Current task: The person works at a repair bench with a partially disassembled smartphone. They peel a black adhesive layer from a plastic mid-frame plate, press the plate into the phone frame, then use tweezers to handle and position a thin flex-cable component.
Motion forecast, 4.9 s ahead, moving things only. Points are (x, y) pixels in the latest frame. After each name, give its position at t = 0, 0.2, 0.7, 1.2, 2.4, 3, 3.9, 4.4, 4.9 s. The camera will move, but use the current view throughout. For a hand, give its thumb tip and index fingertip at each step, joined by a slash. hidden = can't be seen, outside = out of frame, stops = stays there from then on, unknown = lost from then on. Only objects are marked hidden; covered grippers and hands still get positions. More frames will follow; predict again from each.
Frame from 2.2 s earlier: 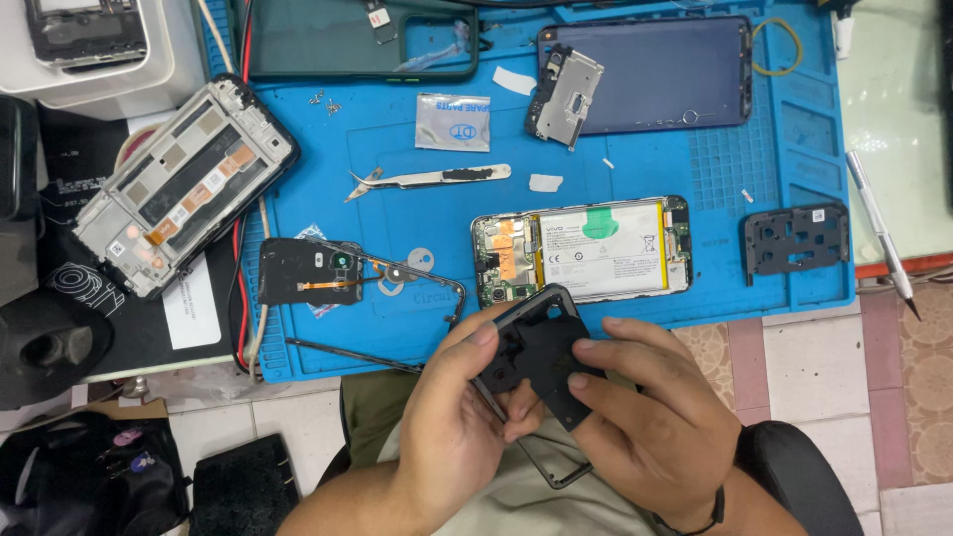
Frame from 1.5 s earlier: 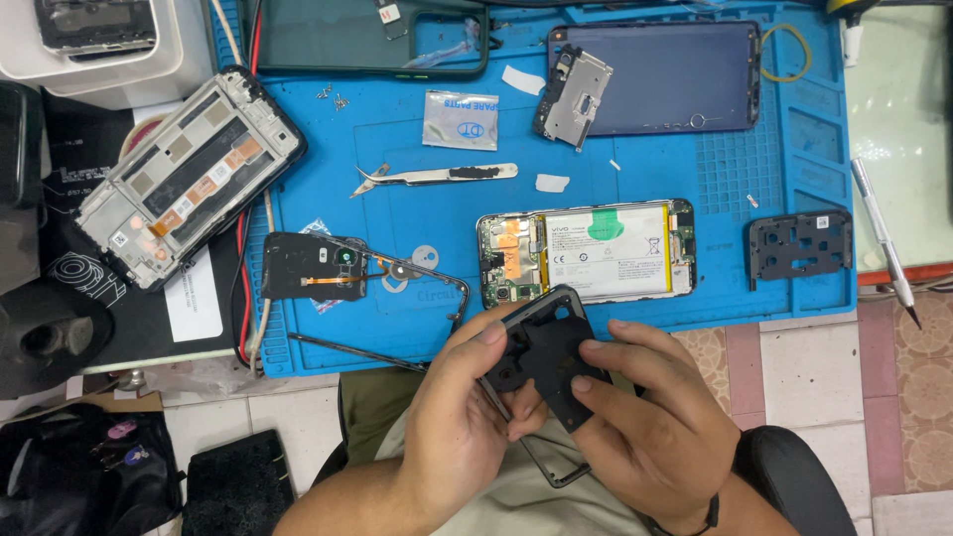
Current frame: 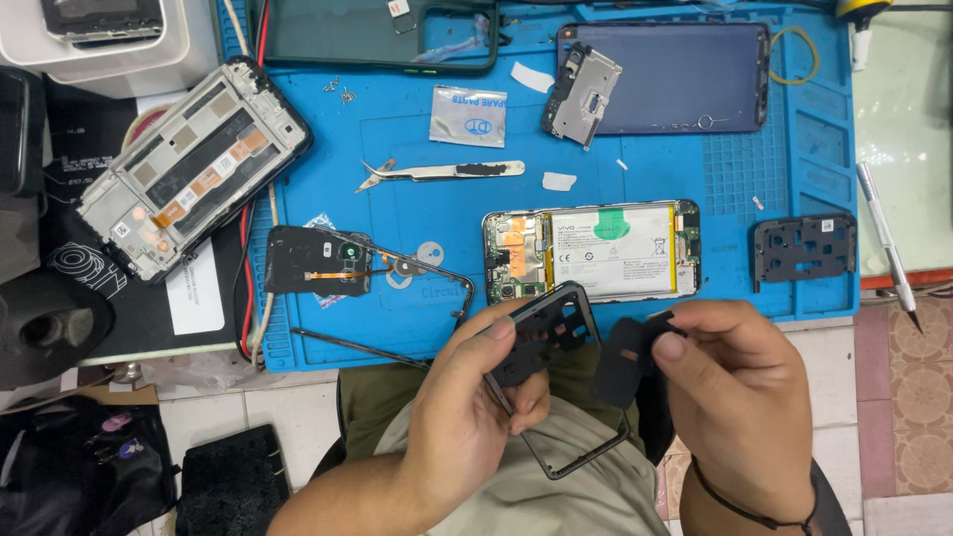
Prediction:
dark hollow phone mid-frame: (554, 380) (554, 379) (552, 377) (549, 371) (562, 367) (563, 361) (564, 366) (561, 408) (531, 395)
thin black adhesive sheet: (633, 354) (616, 344) (586, 351) (578, 345) (571, 365) (549, 361) (553, 353) (626, 394) (626, 400)
left hand: (493, 331)/(548, 302) (494, 327)/(551, 301) (489, 327)/(545, 302) (481, 325)/(532, 297) (491, 340)/(536, 304) (501, 348)/(550, 315) (495, 328)/(559, 296) (508, 331)/(563, 321) (531, 351)/(547, 305)
right hand: (668, 345)/(678, 312) (651, 345)/(662, 321) (627, 353)/(643, 338) (618, 348)/(627, 328) (612, 364)/(613, 335) (584, 360)/(600, 339) (602, 349)/(632, 323) (654, 401)/(643, 291) (649, 406)/(641, 259)

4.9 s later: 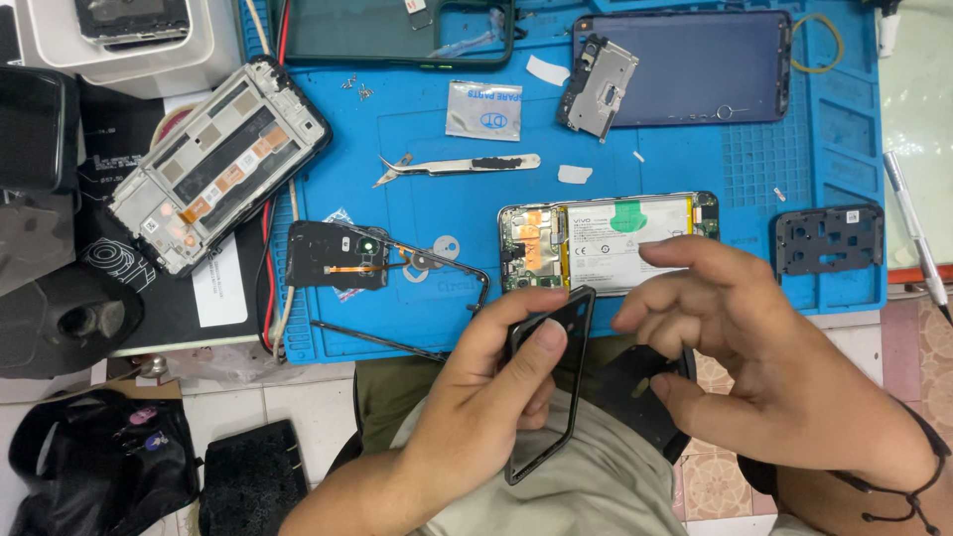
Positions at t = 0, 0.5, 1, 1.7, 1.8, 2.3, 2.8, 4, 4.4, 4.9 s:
dark hollow phone mid-frame: (548, 384) (565, 413) (566, 382) (568, 378) (568, 377) (568, 374) (573, 379) (553, 366) (556, 362) (561, 357)
thin black adhesive sheet: (643, 390) (637, 394) (629, 330) (606, 341) (603, 340) (600, 339) (621, 337) (717, 336) (905, 288) (906, 261)
left hand: (548, 340)/(564, 295) (602, 388)/(603, 374) (539, 340)/(555, 288) (515, 320)/(566, 285) (515, 322)/(564, 290) (518, 324)/(567, 290) (513, 328)/(564, 293) (469, 312)/(522, 273) (473, 301)/(522, 268) (492, 291)/(527, 260)
right hand: (667, 396)/(659, 248) (653, 405)/(663, 257) (643, 343)/(658, 295) (595, 349)/(623, 312) (590, 350)/(617, 310) (588, 339)/(617, 306) (609, 332)/(638, 305) (744, 341)/(754, 317) (935, 300)/outside (943, 274)/outside

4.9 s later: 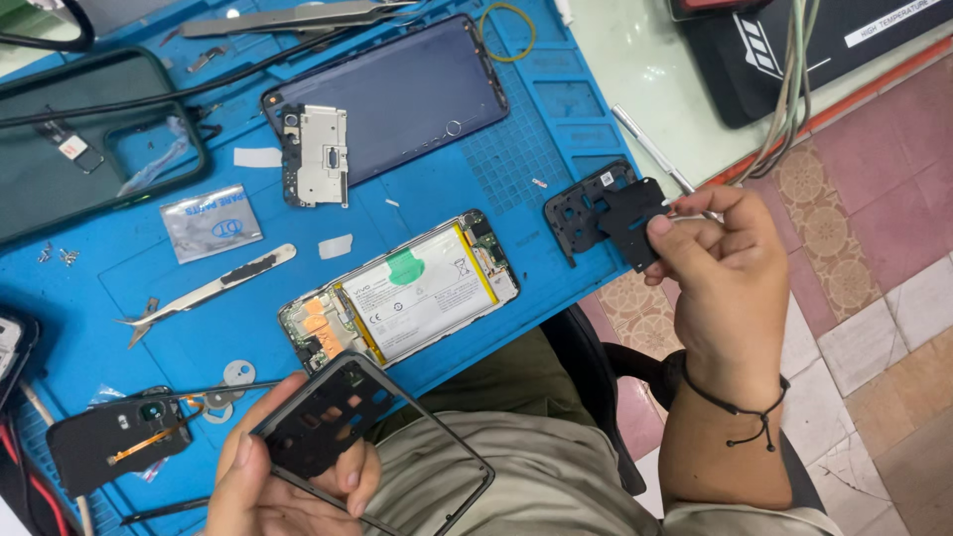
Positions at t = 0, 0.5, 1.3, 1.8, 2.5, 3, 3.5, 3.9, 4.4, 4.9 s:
dark hollow phone mid-frame: (378, 447) (384, 443) (417, 388) (420, 311) (441, 322) (433, 324) stops
thin black adhesive sheet: (636, 222) (628, 211) (636, 208) (627, 211) (618, 210) (618, 208) (642, 220) (658, 232) (639, 270) (612, 274)
black perforated plastic cover plate: (591, 207) (591, 207) (591, 207) (591, 207) (591, 207) (591, 207) (610, 207) (614, 221) (611, 251) (596, 260)
left hand: (246, 442)/(288, 379) (262, 421)/(308, 355) (354, 322)/(341, 289) (410, 242)/(365, 208) (425, 240)/(395, 209) (600, 260)/(594, 151) (611, 259)/(620, 127) (610, 290)/(611, 122) (590, 326)/(585, 175) (574, 351)/(560, 216)
right hand: (664, 225)/(685, 206) (655, 226)/(655, 201) (668, 226)/(671, 204) (651, 232)/(657, 207) (641, 230)/(648, 199) (636, 229)/(654, 190) (659, 238)/(681, 188) (682, 251)/(709, 199) (678, 268)/(700, 251) (645, 271)/(666, 260)

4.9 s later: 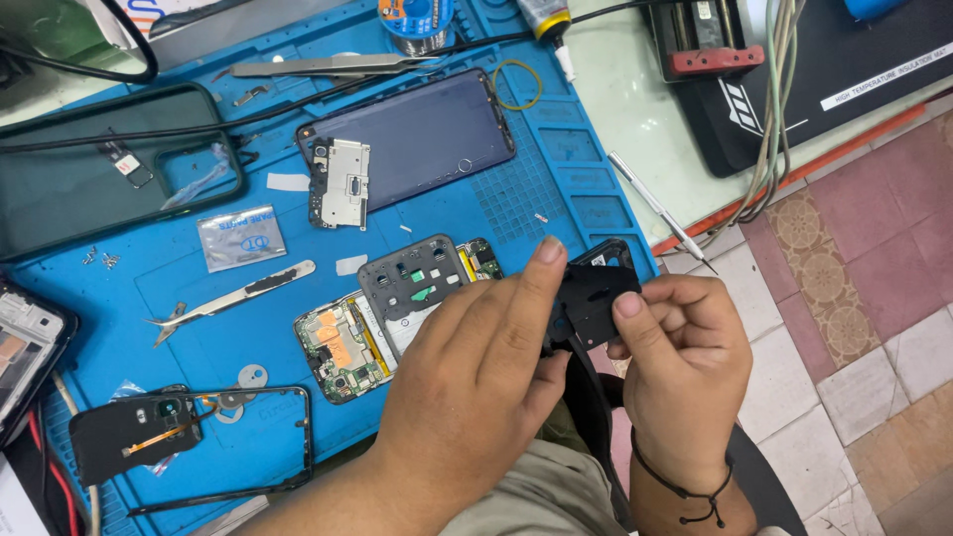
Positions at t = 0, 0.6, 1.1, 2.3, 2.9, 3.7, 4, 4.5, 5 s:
thin black adhesive sheet: (599, 301) (598, 291) (594, 295) (660, 324) (663, 314) (654, 312) (644, 322) (634, 322) (629, 332)
black perforated plastic cover plate: (587, 289) (570, 288) (560, 287) (534, 302) (531, 296) (522, 294) (522, 295) stops
left hand: (559, 365)/(548, 246) (548, 360)/(520, 236) (551, 363)/(510, 238) (486, 313)/(499, 280) (487, 325)/(490, 267) (468, 316)/(476, 273) (461, 322)/(476, 276) (459, 341)/(473, 276) (467, 342)/(476, 279)
right hand: (628, 299)/(646, 291) (655, 301)/(655, 277) (627, 310)/(641, 268) (689, 320)/(707, 295) (697, 313)/(710, 291) (691, 306)/(698, 289) (677, 319)/(683, 291) (663, 323)/(672, 289) (662, 333)/(668, 293)

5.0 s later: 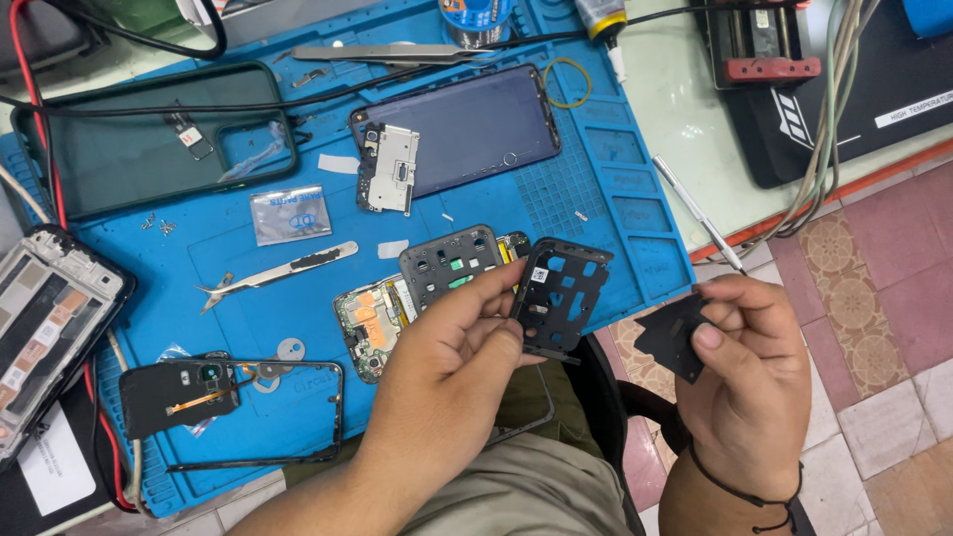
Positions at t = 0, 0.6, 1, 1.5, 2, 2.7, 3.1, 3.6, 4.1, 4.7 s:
thin black adhesive sheet: (672, 332) (649, 326) (670, 317) (608, 323) (592, 340) (586, 329) (623, 306) (604, 319) (585, 326) (584, 328)
black perforated plastic cover plate: (561, 296) (564, 305) (563, 316) (558, 329) (556, 339) (558, 346) (553, 328) stops
left hand: (515, 327)/(525, 267) (517, 333)/(530, 274) (525, 335)/(536, 282) (520, 352)/(531, 301) (520, 358)/(535, 309) (521, 364)/(537, 314) (521, 357)/(524, 297) (518, 358)/(522, 298) (515, 357)/(522, 297) (523, 358)/(530, 299)
right hand: (707, 335)/(715, 296) (671, 338)/(689, 293) (665, 326)/(684, 280) (625, 333)/(629, 244) (611, 340)/(595, 252) (605, 332)/(595, 246) (624, 341)/(646, 250) (600, 350)/(630, 260) (580, 354)/(616, 266) (575, 351)/(619, 265)

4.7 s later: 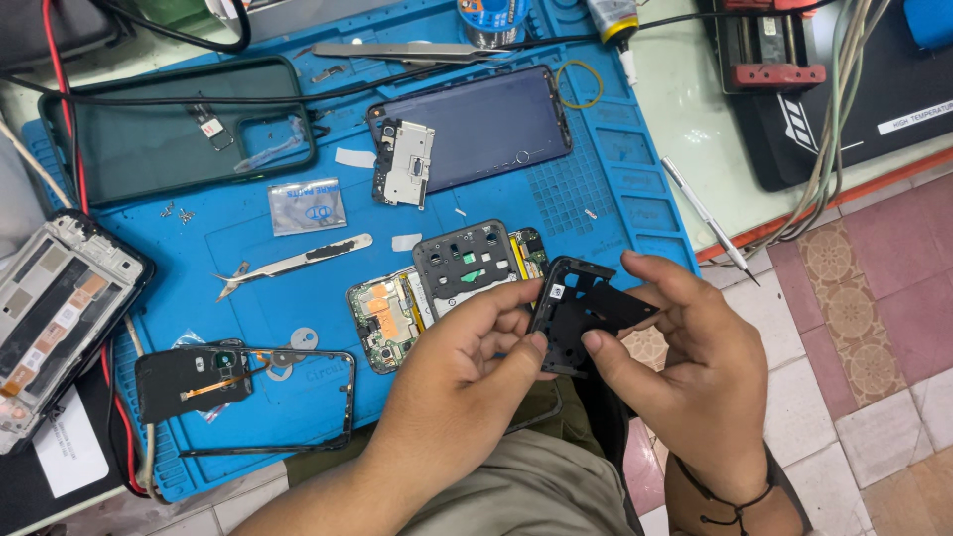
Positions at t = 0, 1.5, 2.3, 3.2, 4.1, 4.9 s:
thin black adhesive sheet: (599, 317) (616, 322) (632, 359) (635, 354) (655, 373) (642, 417)
black perforated plastic cover plate: (572, 314) (583, 316) (568, 307) (569, 309) (577, 321) (620, 364)
left hand: (539, 344)/(546, 288) (544, 344)/(552, 292) (532, 338)/(537, 281) (528, 349)/(530, 287) (537, 366)/(533, 305) (566, 400)/(567, 360)
right hand: (589, 340)/(634, 256) (648, 319)/(667, 272) (665, 387)/(694, 378) (649, 382)/(692, 375) (659, 367)/(675, 376) (643, 403)/(673, 392)

